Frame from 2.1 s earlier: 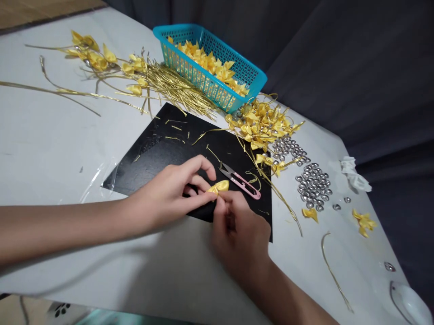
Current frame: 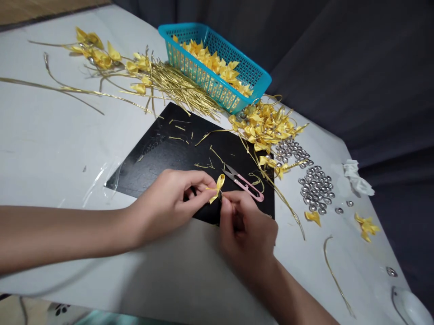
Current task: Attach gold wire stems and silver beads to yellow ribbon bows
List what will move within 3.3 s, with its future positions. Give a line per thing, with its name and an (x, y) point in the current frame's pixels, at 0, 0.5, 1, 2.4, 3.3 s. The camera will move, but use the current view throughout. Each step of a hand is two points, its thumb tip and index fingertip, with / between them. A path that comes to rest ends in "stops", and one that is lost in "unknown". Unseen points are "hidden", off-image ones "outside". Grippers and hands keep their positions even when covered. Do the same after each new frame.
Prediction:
yellow ribbon bow with gold wire and silver bead: (218, 189) (221, 191) (220, 190) (234, 198) (219, 187)
left hand: (217, 190)/(215, 198) (221, 194)/(227, 188) (215, 191)/(228, 191) (199, 199)/(213, 199) (218, 182)/(216, 189)
right hand: (225, 202)/(218, 204) (228, 203)/(220, 196) (224, 202)/(222, 194) (222, 210)/(218, 207) (264, 208)/(262, 201)

